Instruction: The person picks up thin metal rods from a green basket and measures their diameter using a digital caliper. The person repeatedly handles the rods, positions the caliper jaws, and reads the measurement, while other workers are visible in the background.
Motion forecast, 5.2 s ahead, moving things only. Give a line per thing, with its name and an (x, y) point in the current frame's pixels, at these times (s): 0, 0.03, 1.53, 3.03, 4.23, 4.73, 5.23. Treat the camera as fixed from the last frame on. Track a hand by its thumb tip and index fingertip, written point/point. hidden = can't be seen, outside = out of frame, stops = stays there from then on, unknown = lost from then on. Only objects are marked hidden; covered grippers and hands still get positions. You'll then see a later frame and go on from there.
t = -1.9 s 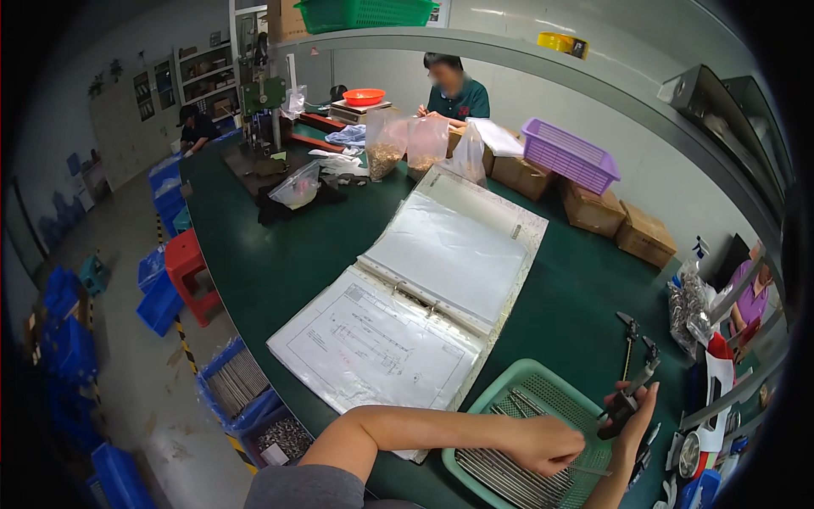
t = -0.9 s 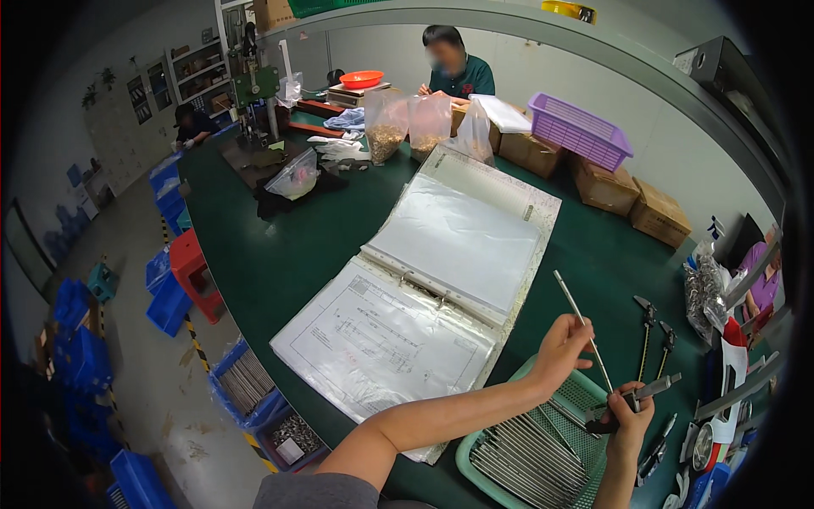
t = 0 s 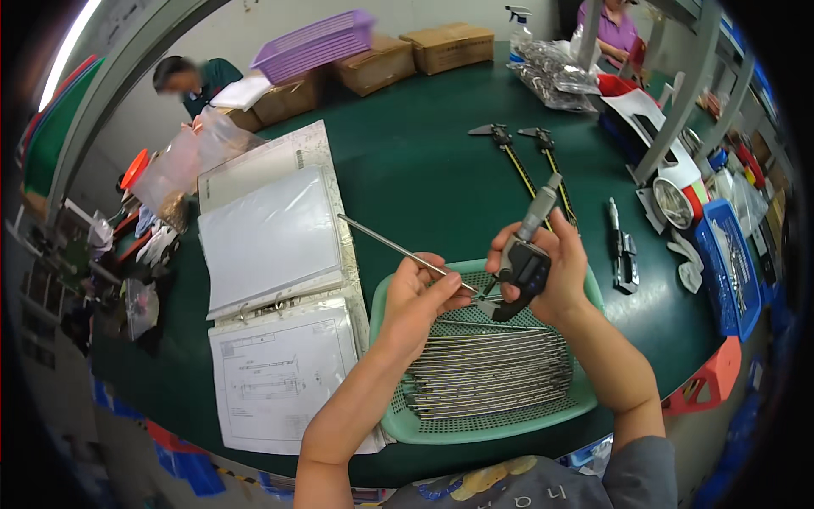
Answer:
digital micrometer: (524, 256) (526, 256) (517, 261) (513, 260) (509, 259) (540, 216) (550, 212)
thin metal rod: (412, 257) (414, 256) (418, 261) (418, 259) (416, 259) (461, 263) (466, 269)
left hand: (455, 275)/(445, 261) (455, 276)/(446, 263) (457, 285)/(447, 272) (456, 284)/(445, 271) (450, 283)/(439, 269) (434, 327)/(459, 305) (421, 307)/(457, 281)
right hand: (559, 205)/(498, 241) (558, 206)/(499, 241) (547, 208)/(493, 251) (536, 213)/(489, 250) (531, 216)/(483, 250) (516, 211)/(521, 205) (529, 203)/(532, 198)

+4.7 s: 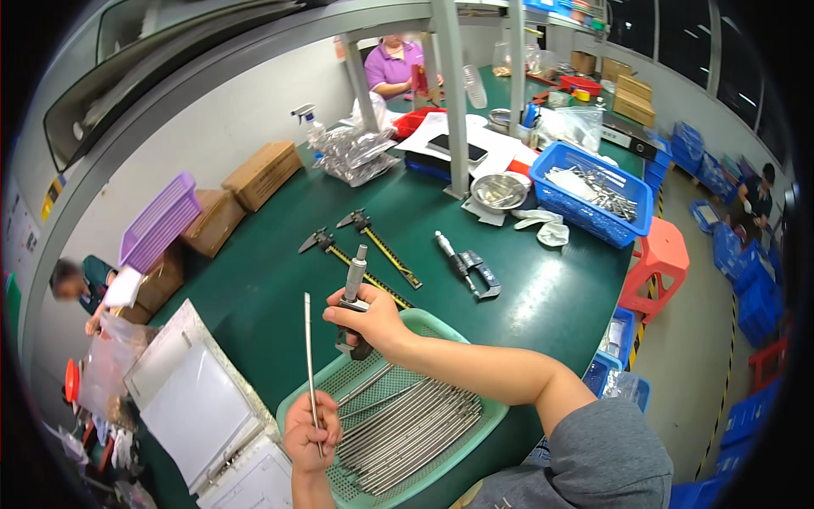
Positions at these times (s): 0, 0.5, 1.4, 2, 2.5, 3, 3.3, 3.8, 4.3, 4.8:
digital micrometer: (352, 305) (362, 295) (325, 367) (335, 356) (341, 350) stops
thin metal rod: (312, 375) (322, 376) (255, 409) (259, 397) (256, 404) (275, 392) stops
left hand: (320, 429)/(330, 405) (304, 419)/(322, 388) (188, 424)/(212, 409) (292, 388)/(285, 379) (298, 391)/(298, 391) (320, 390)/(321, 389) (326, 391)/(325, 390) stops
right hand: (328, 315)/(335, 306) (337, 301)/(343, 293) (316, 385)/(317, 372) (316, 371)/(319, 363) (325, 344)/(324, 354) (344, 304)/(321, 350) stops

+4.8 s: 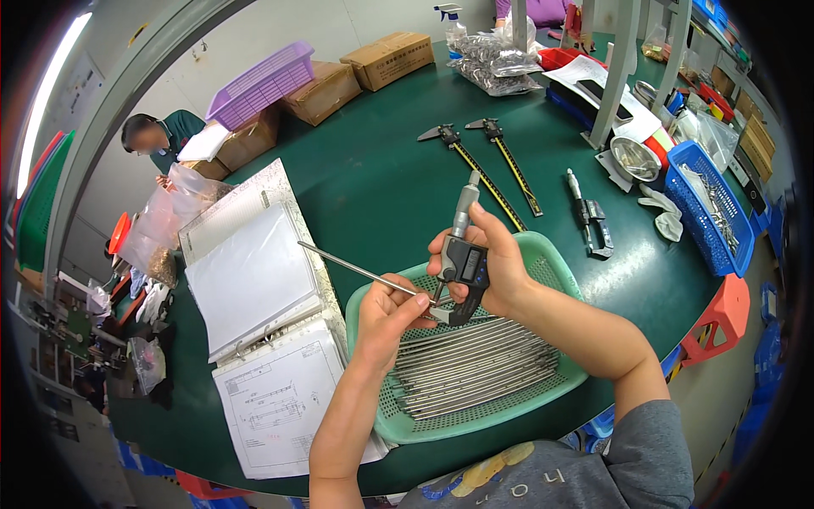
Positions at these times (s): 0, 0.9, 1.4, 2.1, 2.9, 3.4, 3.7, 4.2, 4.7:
digital micrometer: (463, 255) (456, 256) (456, 257) (497, 206) (463, 175) (498, 153) (483, 161) (494, 180) (501, 193)
thin metal rod: (368, 274) (368, 275) (366, 280) (411, 300) hidden hidden hidden hidden hidden
left hand: (422, 295)/(414, 290) (422, 298)/(413, 292) (383, 280)/(396, 281) (427, 294)/(445, 297) (454, 319)/(463, 322) (452, 330)/(449, 316) (451, 332)/(448, 319) (454, 344)/(445, 328) (462, 351)/(462, 342)
right hand: (479, 201)/(438, 247) (473, 206)/(433, 250) (465, 207)/(430, 252) (525, 170)/(472, 193) (485, 164)/(448, 187) (507, 127)/(478, 135) (498, 130)/(469, 141) (510, 141)/(478, 155) (522, 153)/(488, 167)

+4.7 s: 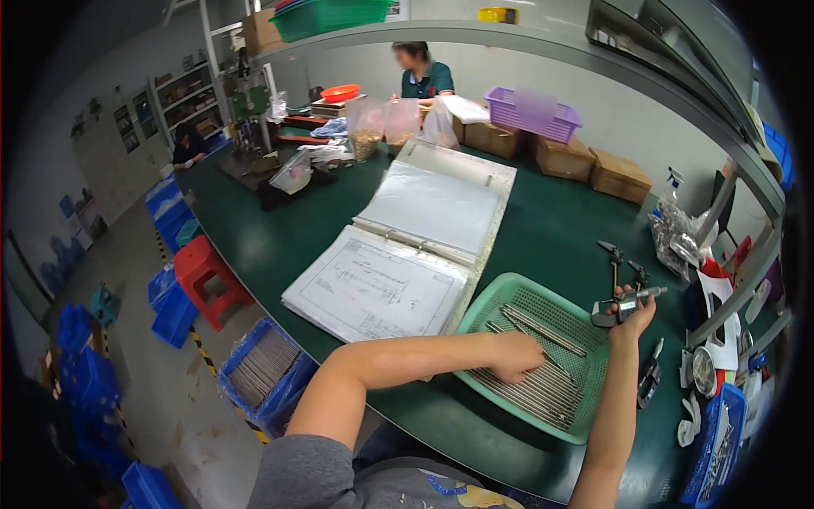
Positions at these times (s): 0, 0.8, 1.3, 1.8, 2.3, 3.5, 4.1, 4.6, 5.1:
digital micrometer: (622, 307) (612, 297) (610, 296) (612, 292) (595, 295) (572, 292) (605, 300) stops
thin metal rod: hidden (530, 366) (533, 381) (554, 277) (533, 253) (529, 248) (536, 255) (538, 261) (540, 262)
left hand: (522, 371)/(525, 367) (530, 374)/(533, 369) (532, 385)/(536, 379) (558, 304)/(557, 296) (525, 243)/(525, 237) (548, 292)/(545, 275) (556, 293)/(554, 280) (556, 300)/(554, 288) (558, 301)/(555, 289)
right hand: (652, 293)/(629, 285) (636, 288)/(614, 284) (632, 289)/(609, 285) (623, 279)/(608, 283) (576, 299)/(581, 291) (555, 301)/(562, 294) (620, 281)/(593, 290) (632, 283)/(592, 286) (630, 281)/(590, 286)

